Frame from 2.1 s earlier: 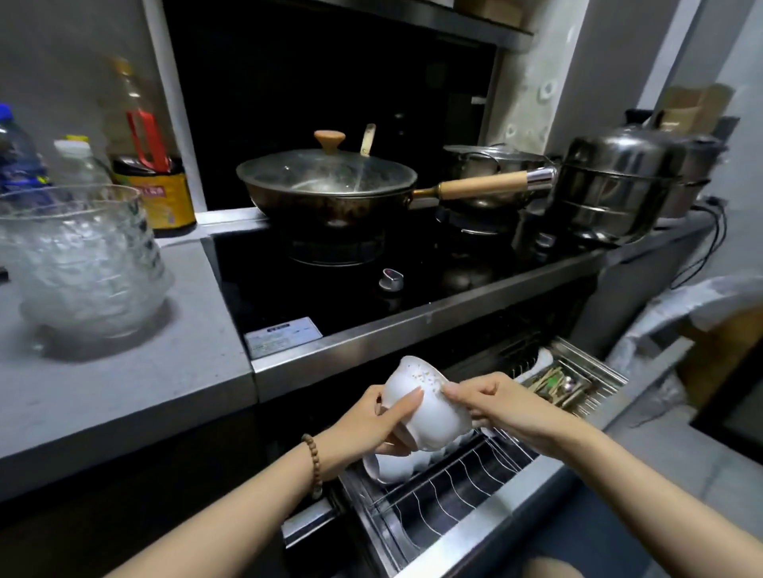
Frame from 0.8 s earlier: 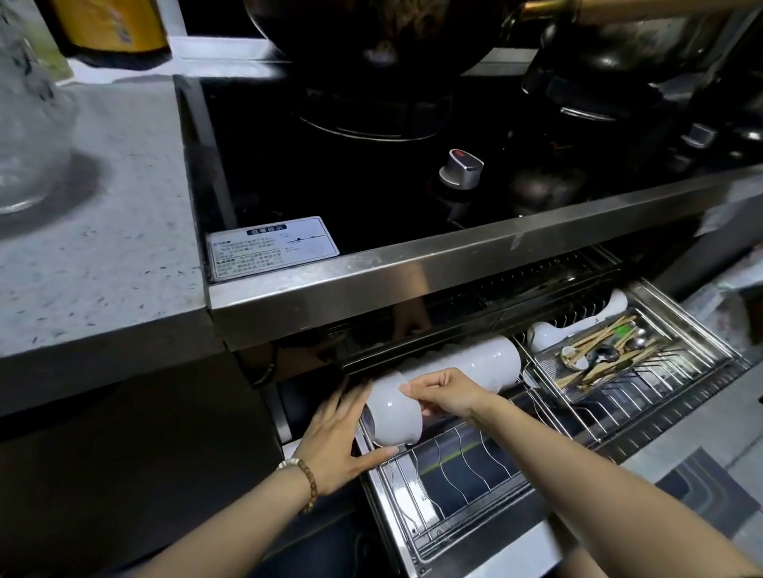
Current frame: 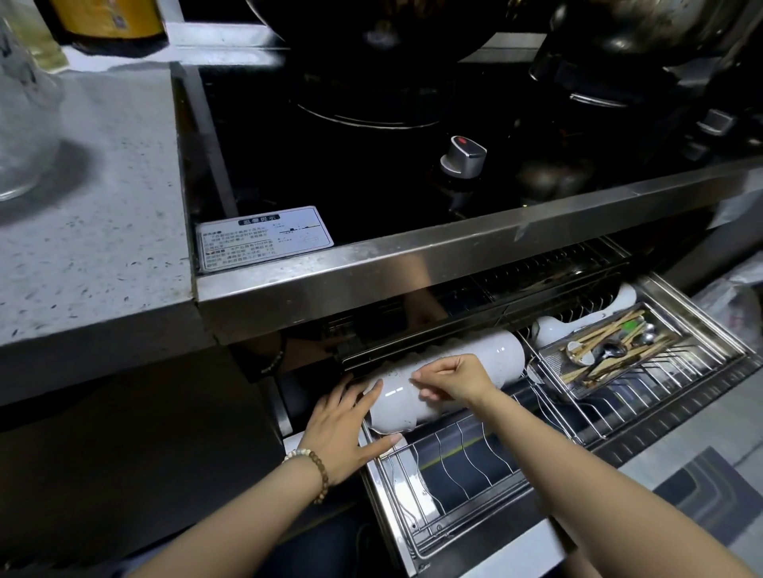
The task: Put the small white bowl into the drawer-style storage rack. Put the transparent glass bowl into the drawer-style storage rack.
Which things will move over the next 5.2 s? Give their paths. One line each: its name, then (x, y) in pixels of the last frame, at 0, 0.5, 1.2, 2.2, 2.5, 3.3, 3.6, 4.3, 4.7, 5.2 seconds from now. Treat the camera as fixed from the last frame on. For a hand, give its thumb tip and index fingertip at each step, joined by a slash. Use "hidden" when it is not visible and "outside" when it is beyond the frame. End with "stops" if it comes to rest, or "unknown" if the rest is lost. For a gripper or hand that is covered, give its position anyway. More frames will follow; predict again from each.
patterned clear glass bowl: outside outside outside outside outside outside (470, 292) (458, 450) (435, 477) (421, 483)
left hand: (398, 438)/(381, 374) (407, 419)/(386, 366) unknown
right hand: (411, 380)/(415, 382) (449, 375)/(448, 369) (529, 150)/(534, 59) outside outside unknown

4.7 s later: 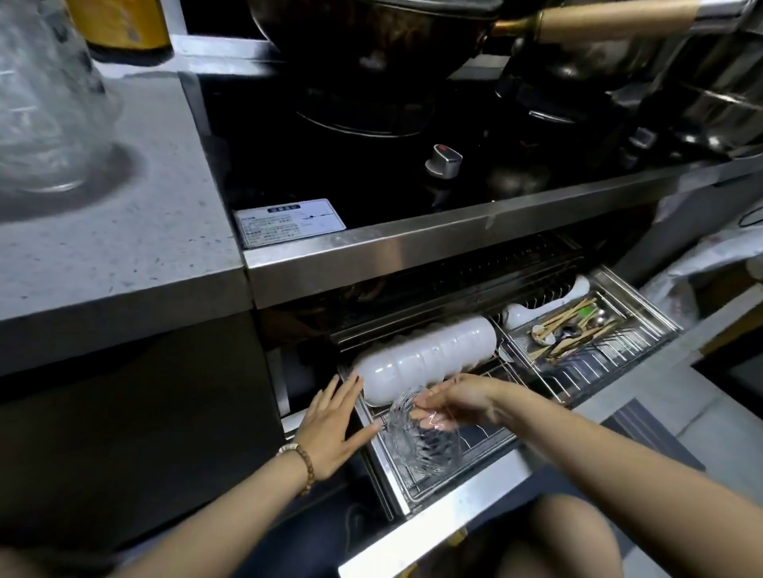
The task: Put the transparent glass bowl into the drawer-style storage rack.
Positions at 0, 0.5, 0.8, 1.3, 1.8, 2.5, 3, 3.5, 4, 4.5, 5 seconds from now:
patterned clear glass bowl: (422, 434) (409, 443) (407, 445) (406, 448) (415, 451) stops
patterned clear glass bowl: (33, 66) (33, 66) (33, 66) (33, 66) (33, 66) (33, 66) (46, 50) outside outside (496, 244) (474, 370)
left hand: (380, 427)/(361, 369) (385, 437)/(360, 377) (386, 440)/(360, 377) (385, 436)/(365, 379) (423, 330)/(413, 264) outside outside outside unknown
right hand: (419, 407)/(420, 413) (399, 418)/(397, 425) (398, 423)/(397, 431) (404, 409)/(415, 400) (478, 302)/(480, 262) outside outside outside unknown

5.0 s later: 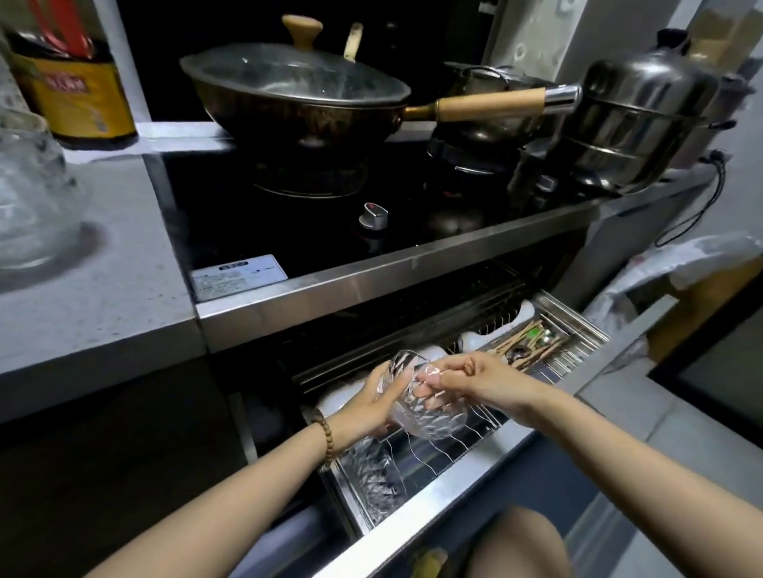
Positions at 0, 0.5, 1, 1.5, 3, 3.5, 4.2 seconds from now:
patterned clear glass bowl: (427, 396) (415, 434) (397, 456) (390, 462) hidden hidden hidden
patterned clear glass bowl: (18, 173) (18, 173) (18, 173) (18, 173) (18, 173) outside outside
left hand: (415, 369)/(398, 356) (390, 462)/(358, 396) (392, 463)/(355, 393) (392, 462)/(355, 393) outside outside outside
right hand: (427, 380)/(415, 381) (410, 406)/(409, 413) (397, 424)/(390, 431) (393, 436)/(389, 442) (133, 141)/(159, 99) outside outside

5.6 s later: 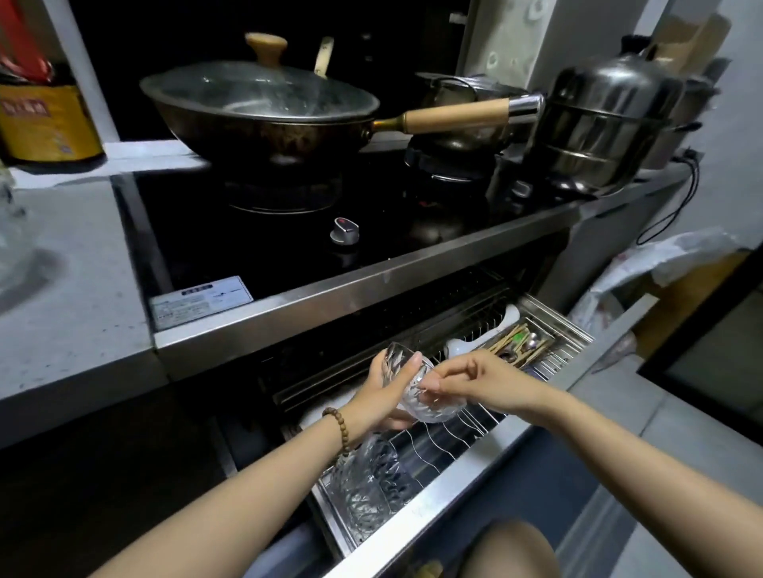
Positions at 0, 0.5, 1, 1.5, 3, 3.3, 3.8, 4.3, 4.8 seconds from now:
patterned clear glass bowl: (423, 384) (423, 421) (407, 449) (398, 457) (403, 454) stops
left hand: (420, 353)/(391, 340) (384, 433)/(361, 398) (384, 453)/(365, 410) (382, 453)/(370, 418) (331, 242)/(337, 214) (63, 147)/(82, 112) outside outside outside
right hand: (428, 384)/(420, 390) (419, 394)/(418, 402) (406, 421)/(402, 427) (397, 427)/(390, 434) (370, 273)/(374, 229) (171, 202)/(188, 143) outside outside outside

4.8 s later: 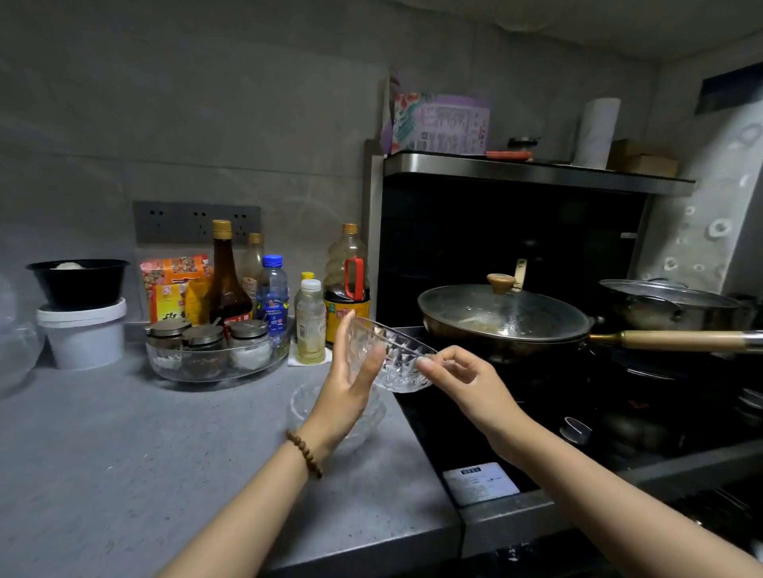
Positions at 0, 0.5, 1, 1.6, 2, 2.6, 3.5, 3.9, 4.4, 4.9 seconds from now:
patterned clear glass bowl: (391, 355) (620, 454) outside outside outside outside outside stops
left hand: (389, 342)/(358, 301) (639, 452)/(583, 389) (721, 569)/(686, 564) outside outside outside outside/(658, 565) (635, 481)/(606, 418) (396, 420)/(368, 371) (349, 426)/(299, 381)
right hand: (417, 366)/(423, 375) (654, 475)/(636, 482) outside outside outside outside outside/(714, 559) (667, 497)/(653, 444) (438, 429)/(443, 379) (351, 419)/(367, 378)

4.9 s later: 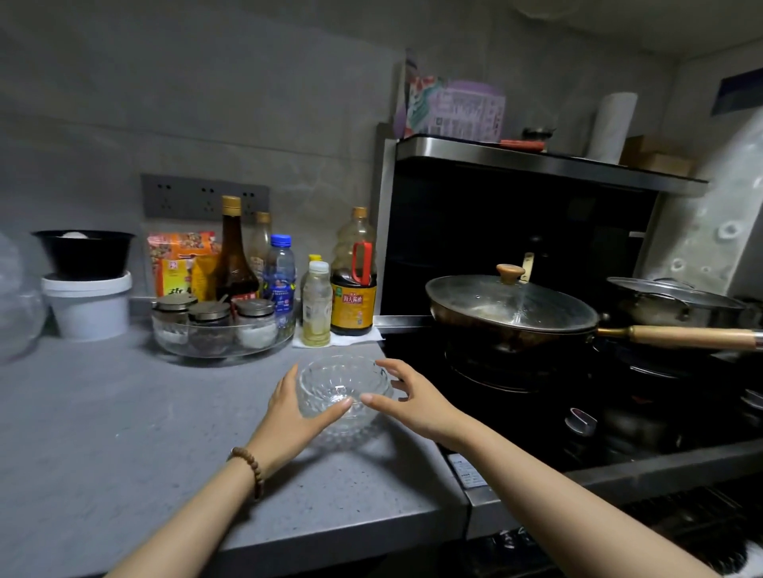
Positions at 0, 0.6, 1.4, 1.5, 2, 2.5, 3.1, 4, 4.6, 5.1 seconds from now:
patterned clear glass bowl: (345, 389) (346, 367) (615, 417) (666, 449) outside outside outside outside outside hidden
left hand: (356, 403)/(304, 359) (352, 386)/(317, 335) (648, 393)/(585, 360) (692, 423)/(634, 393) (727, 556)/(687, 544) outside outside outside (704, 569)/(674, 529) (514, 405)/(500, 371)
right hand: (357, 397)/(373, 358) (359, 384)/(367, 355) (660, 424)/(630, 427) (712, 464)/(685, 467) outside outside outside outside (762, 574)/(749, 528) (564, 428)/(562, 373)

